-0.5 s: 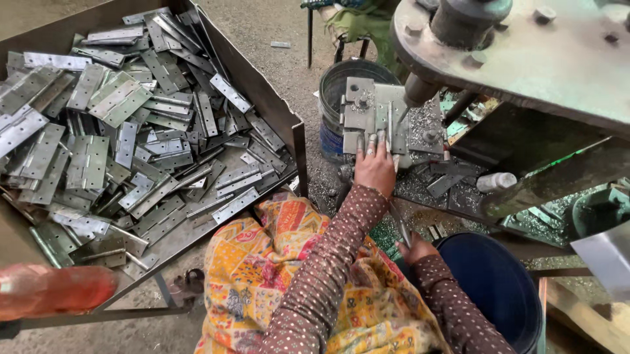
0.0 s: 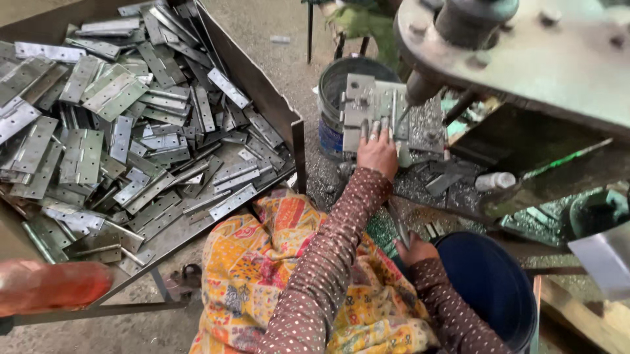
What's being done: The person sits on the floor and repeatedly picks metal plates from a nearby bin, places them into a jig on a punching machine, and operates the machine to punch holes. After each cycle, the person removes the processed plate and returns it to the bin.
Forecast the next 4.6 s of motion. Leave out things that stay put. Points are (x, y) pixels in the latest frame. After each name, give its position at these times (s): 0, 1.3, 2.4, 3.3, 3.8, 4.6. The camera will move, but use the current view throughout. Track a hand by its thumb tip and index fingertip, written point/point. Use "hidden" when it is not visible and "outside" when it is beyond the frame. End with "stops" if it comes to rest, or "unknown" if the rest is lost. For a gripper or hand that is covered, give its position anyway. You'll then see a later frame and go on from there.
steel hinge plate: hidden (150, 189) (165, 179) (395, 146) (399, 140) (400, 129)
metal machine lever handle: (401, 231) (435, 213) (441, 208) (416, 220) (412, 230) (406, 238)
left hand: (389, 151)/(386, 143) (183, 194)/(162, 177) (199, 202)/(172, 193) (398, 164)/(378, 147) (396, 166)/(390, 157) (396, 156)/(392, 146)
right hand: (395, 245)/(410, 239) (416, 230)/(434, 223) (427, 226)/(447, 225) (409, 232)/(428, 230) (405, 241)/(420, 242) (403, 250)/(416, 247)

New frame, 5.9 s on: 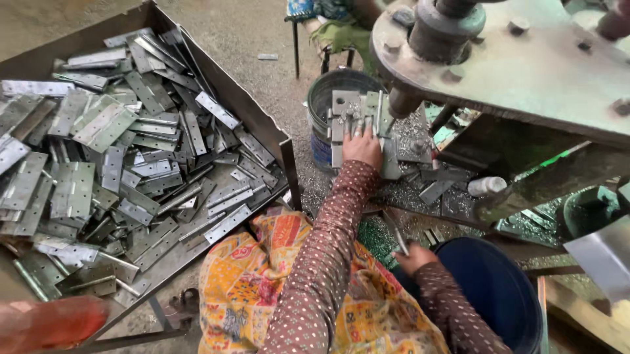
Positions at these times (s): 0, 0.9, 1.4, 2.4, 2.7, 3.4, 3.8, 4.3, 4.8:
steel hinge plate: (378, 111) (356, 148) (384, 143) (380, 131) (380, 121) (379, 110) (373, 112) stops
steel hinge plate: (137, 208) (137, 208) (137, 208) (137, 208) (137, 208) (137, 208) (137, 208) (137, 198) (214, 194)
metal machine lever handle: (398, 237) (408, 221) (406, 217) (397, 240) (404, 217) (401, 231) (416, 225) (431, 217) (423, 221)
left hand: (377, 146)/(372, 146) (393, 157)/(387, 145) (384, 174)/(378, 154) (376, 165)/(373, 161) (379, 158)/(376, 151) (378, 146)/(374, 141) (359, 151)/(355, 142) (175, 190)/(146, 183) (205, 199)/(186, 191)
right hand: (394, 251)/(406, 248) (411, 215)/(428, 206) (409, 217)/(423, 209) (389, 255)/(404, 247) (396, 240)/(415, 230) (394, 245)/(410, 240) (406, 239)/(419, 228) (413, 238)/(428, 222) (410, 235)/(427, 226)

